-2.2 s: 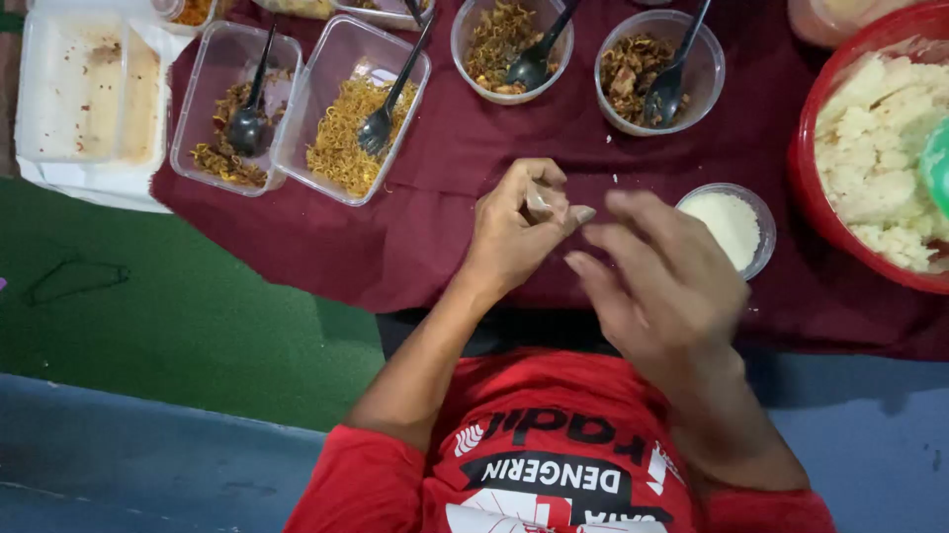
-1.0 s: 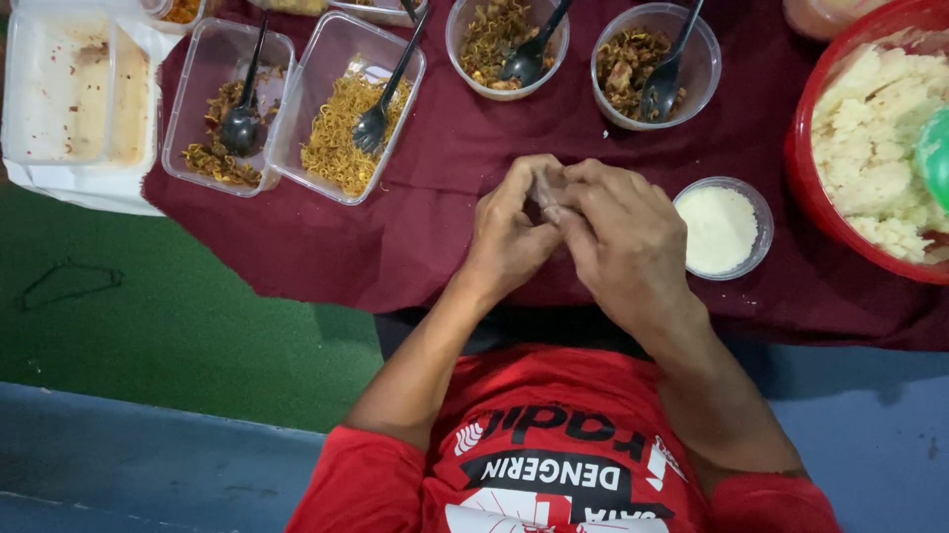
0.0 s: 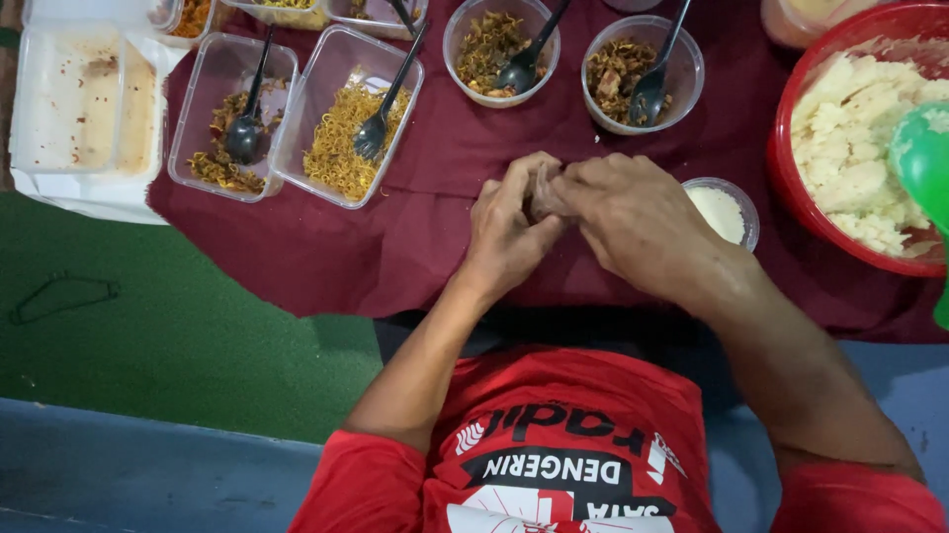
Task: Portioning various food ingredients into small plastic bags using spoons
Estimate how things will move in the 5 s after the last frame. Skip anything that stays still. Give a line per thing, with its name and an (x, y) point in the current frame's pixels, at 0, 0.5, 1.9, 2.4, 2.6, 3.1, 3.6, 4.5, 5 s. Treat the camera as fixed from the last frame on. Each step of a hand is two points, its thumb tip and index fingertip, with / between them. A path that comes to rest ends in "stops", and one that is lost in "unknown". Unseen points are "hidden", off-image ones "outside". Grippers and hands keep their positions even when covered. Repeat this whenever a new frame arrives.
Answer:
small clear plastic bag: (543, 192) (542, 206) (555, 205) (553, 206) (546, 210) (566, 192) (576, 194) (573, 189) (564, 188)
left hand: (558, 218)/(556, 166) (575, 221)/(560, 199) (571, 210)/(559, 196) (580, 214)/(566, 201) (574, 219)/(552, 214) (578, 205)/(603, 159) (613, 197)/(582, 201) (602, 193)/(584, 196) (598, 196)/(581, 198)
right hand: (577, 219)/(569, 211) (557, 231)/(565, 223) (556, 235)/(554, 208) (571, 227)/(550, 219) (568, 228)/(548, 203) (573, 206)/(573, 183) (600, 203)/(585, 172) (594, 186)/(592, 169) (596, 192)/(572, 170)

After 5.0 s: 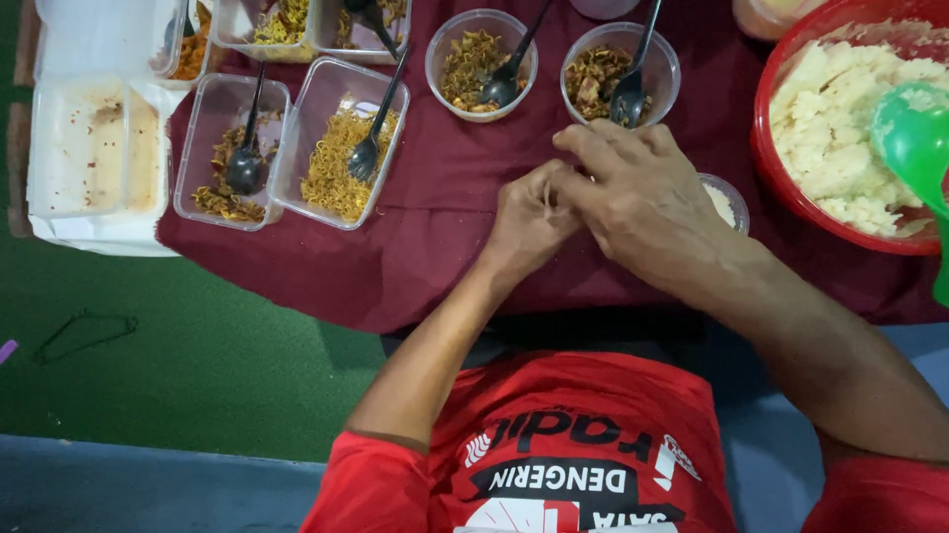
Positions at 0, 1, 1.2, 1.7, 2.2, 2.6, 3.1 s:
left hand: (587, 199)/(570, 203) (583, 206)/(587, 157) (614, 232)/(587, 158) (604, 210)/(579, 185) (598, 213)/(587, 174) (614, 208)/(580, 190) (593, 201)/(580, 187)
right hand: (582, 195)/(557, 177) (551, 207)/(556, 201) (578, 218)/(568, 215) (603, 214)/(585, 203) (581, 221)/(575, 218) (594, 170)/(592, 149) (585, 191)/(579, 176)

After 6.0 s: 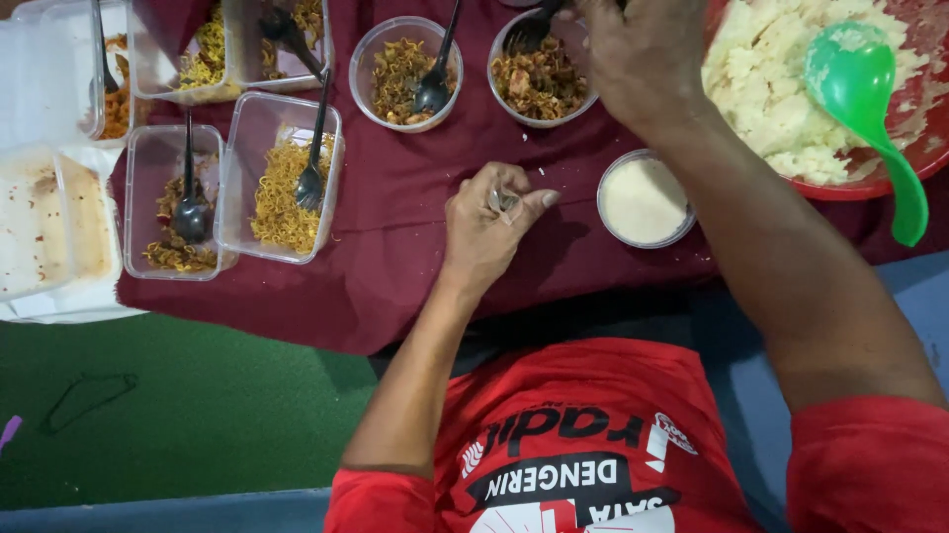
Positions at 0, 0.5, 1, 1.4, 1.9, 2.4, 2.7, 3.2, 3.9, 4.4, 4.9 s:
black plastic spoon: hidden hidden (541, 26) (541, 38) (535, 39) (541, 41) (542, 45) (542, 45) (548, 39) (554, 39) (566, 47)

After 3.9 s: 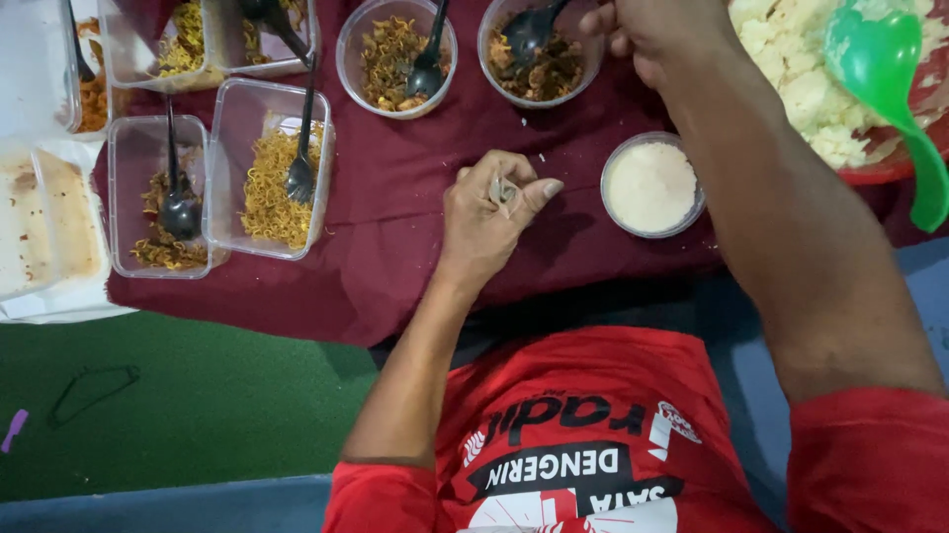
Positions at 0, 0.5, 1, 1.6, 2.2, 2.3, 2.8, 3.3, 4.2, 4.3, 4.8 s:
small clear plastic bag: (501, 192) (500, 196) (503, 192) (555, 227) (521, 220) (515, 222) (505, 211) (496, 211) stops
black plastic spoon: (547, 18) (553, 19) (566, 28) (606, 74) (594, 127) (588, 128) (600, 50) (549, 24) (522, 45) stops
left hand: (556, 184)/(528, 191) (554, 186)/(526, 196) (554, 185)/(525, 192) (608, 217)/(577, 215) (571, 207)/(527, 200) (566, 206)/(523, 210) (556, 204)/(514, 186) (548, 201)/(508, 190) (518, 212)/(504, 205) (516, 207)/(504, 207) (535, 212)/(518, 193)
right hand: outside outside outside outside/(664, 36) (633, 54)/(637, 76) (628, 55)/(634, 79) outside/(646, 2) outside (507, 242)/(488, 211) (507, 243)/(497, 219) (525, 222)/(502, 220)

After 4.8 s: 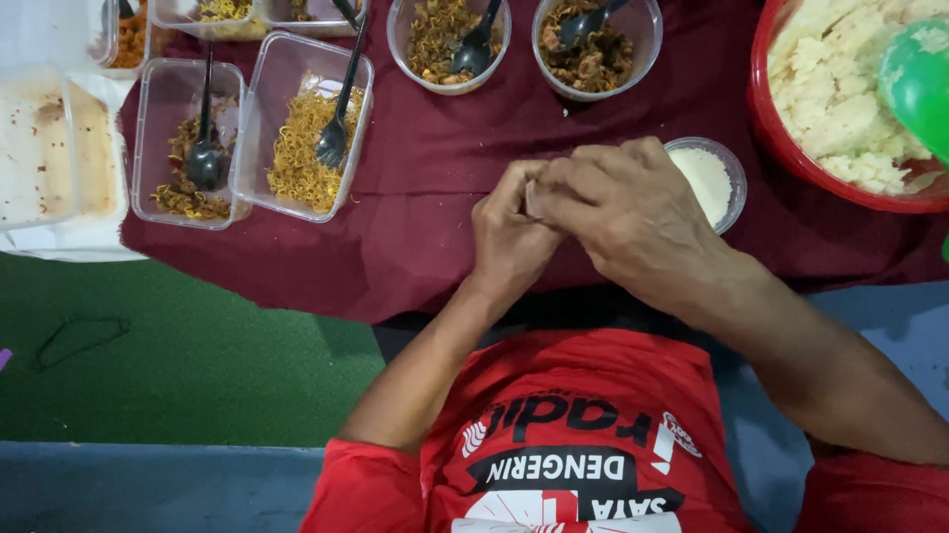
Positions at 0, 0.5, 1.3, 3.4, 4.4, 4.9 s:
left hand: (569, 199)/(556, 177) (548, 196)/(541, 180) (547, 200)/(543, 193) (570, 185)/(543, 172) stops
right hand: (562, 205)/(539, 201) (540, 222)/(528, 206) (530, 229)/(534, 190) (758, 4)/(763, 13) unknown

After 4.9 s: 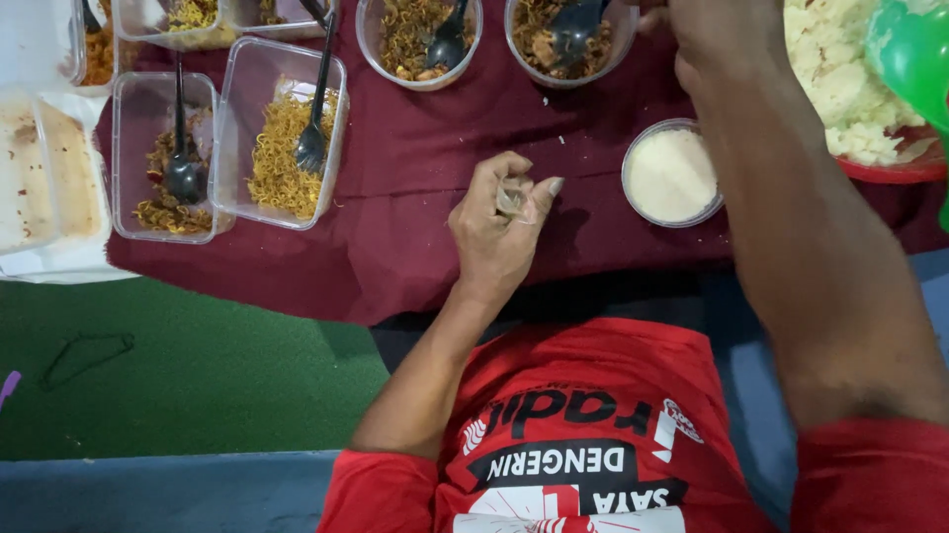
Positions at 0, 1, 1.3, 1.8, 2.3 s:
black plastic spoon: hidden (571, 132) (569, 130) (536, 158) (507, 187)
left hand: (554, 179)/(524, 169) (548, 190)/(524, 173) (557, 191)/(526, 163) (551, 194)/(519, 148) (547, 195)/(517, 159)

